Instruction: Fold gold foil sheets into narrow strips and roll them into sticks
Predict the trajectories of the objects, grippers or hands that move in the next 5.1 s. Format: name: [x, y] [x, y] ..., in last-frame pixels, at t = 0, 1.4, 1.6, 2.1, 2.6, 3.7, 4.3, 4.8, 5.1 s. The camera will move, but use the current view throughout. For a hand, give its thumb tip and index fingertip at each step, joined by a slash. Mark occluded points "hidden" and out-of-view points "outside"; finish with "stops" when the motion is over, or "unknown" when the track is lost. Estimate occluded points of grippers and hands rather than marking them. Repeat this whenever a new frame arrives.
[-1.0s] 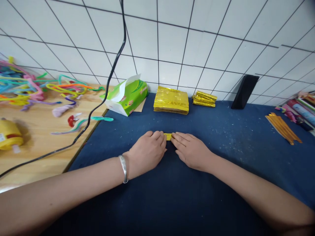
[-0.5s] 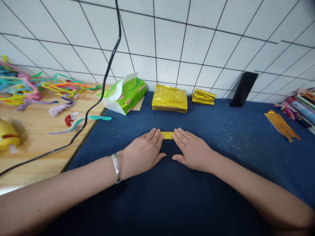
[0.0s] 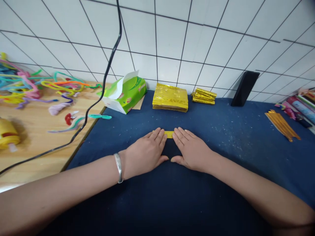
gold foil strip: [169, 134] [168, 133] [168, 133] [172, 129] [171, 129] [170, 128] [170, 128] [170, 130] [170, 131]
left hand: [169, 156]/[168, 136] [162, 136]/[160, 132] [162, 135]/[161, 130] [159, 131]/[166, 130] [160, 134]/[164, 134] [156, 131]/[160, 128] [158, 128]/[156, 130] stops
right hand: [172, 159]/[173, 134] [183, 136]/[180, 129] [182, 136]/[179, 129] [185, 135]/[182, 135] [183, 138]/[179, 136] [183, 137]/[179, 135] [183, 134]/[183, 138] [182, 132]/[185, 136] [182, 134]/[185, 136]

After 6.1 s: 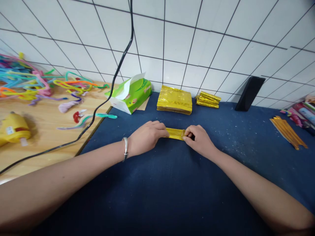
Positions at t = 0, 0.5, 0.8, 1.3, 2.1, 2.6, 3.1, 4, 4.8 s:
gold foil strip: [173, 134] [172, 132] [173, 133] [172, 133] [172, 133] [173, 133] [176, 137] [177, 140] [173, 132]
left hand: [160, 135]/[169, 137] [164, 145]/[168, 143] [164, 146]/[166, 145] [165, 147]/[168, 143] [163, 146]/[164, 144] [163, 144]/[164, 141] [170, 142]/[175, 133] [173, 156]/[173, 149] [160, 137]/[165, 138]
right hand: [185, 137]/[187, 137] [182, 142]/[176, 139] [185, 145]/[179, 141] [180, 149]/[172, 141] [185, 146]/[182, 143] [183, 150]/[180, 148] [179, 161]/[168, 159] [187, 135]/[178, 126] [187, 137]/[181, 126]

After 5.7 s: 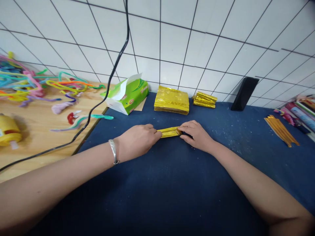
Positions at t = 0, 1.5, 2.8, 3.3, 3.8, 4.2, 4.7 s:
left hand: [156, 139]/[156, 140] [156, 138]/[156, 138] [157, 136]/[155, 137] [155, 135]/[163, 134] [157, 139]/[161, 137] [155, 141]/[159, 140] [158, 139]/[159, 140]
right hand: [182, 137]/[177, 130] [182, 134]/[182, 137] [181, 134]/[183, 135] [181, 134]/[178, 128] [181, 134]/[177, 133] stops

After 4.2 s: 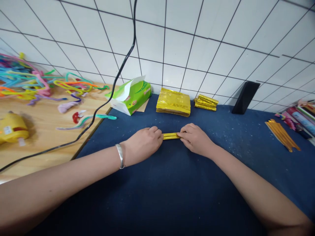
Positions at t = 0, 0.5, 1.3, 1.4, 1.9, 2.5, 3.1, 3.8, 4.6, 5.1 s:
gold foil strip: [169, 136] [170, 135] [171, 139] [170, 139] [168, 139] [167, 141] [167, 141] [169, 139] [181, 141] [202, 146]
left hand: [157, 142]/[160, 141] [159, 140]/[160, 140] [162, 140]/[161, 143] [161, 139]/[161, 142] [160, 138]/[160, 140] [159, 142]/[157, 143] [159, 142]/[150, 143] [160, 140]/[157, 138] [178, 143]/[175, 141] [194, 148]/[192, 147]
right hand: [183, 139]/[177, 136] [182, 138]/[178, 136] [180, 142]/[179, 142] [180, 142]/[180, 143] [180, 142]/[178, 142] [176, 143]/[177, 143] [179, 139]/[181, 142] [180, 140]/[182, 141] [184, 142]/[183, 141] [209, 152]/[203, 146]

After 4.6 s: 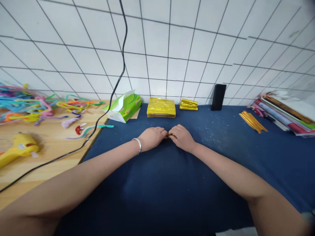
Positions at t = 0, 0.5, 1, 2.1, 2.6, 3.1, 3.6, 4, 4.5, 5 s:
gold foil strip: [168, 135] [184, 136] [183, 137] [182, 138] [183, 137] [182, 138] [181, 135] [179, 137] [178, 137] [179, 133]
left hand: [166, 137]/[164, 136] [179, 138]/[178, 138] [181, 140]/[178, 141] [182, 143]/[178, 141] [179, 141]/[176, 141] [177, 141]/[174, 141] [176, 138]/[175, 138] [174, 138]/[175, 138] [173, 138]/[176, 138] [173, 132]/[171, 132]
right hand: [171, 135]/[170, 135] [188, 138]/[184, 135] [187, 139]/[184, 134] [187, 138]/[183, 139] [190, 136]/[185, 137] [183, 142]/[182, 136] [189, 135]/[188, 136] [183, 139]/[183, 138] [186, 140]/[181, 138] [186, 136]/[186, 136]

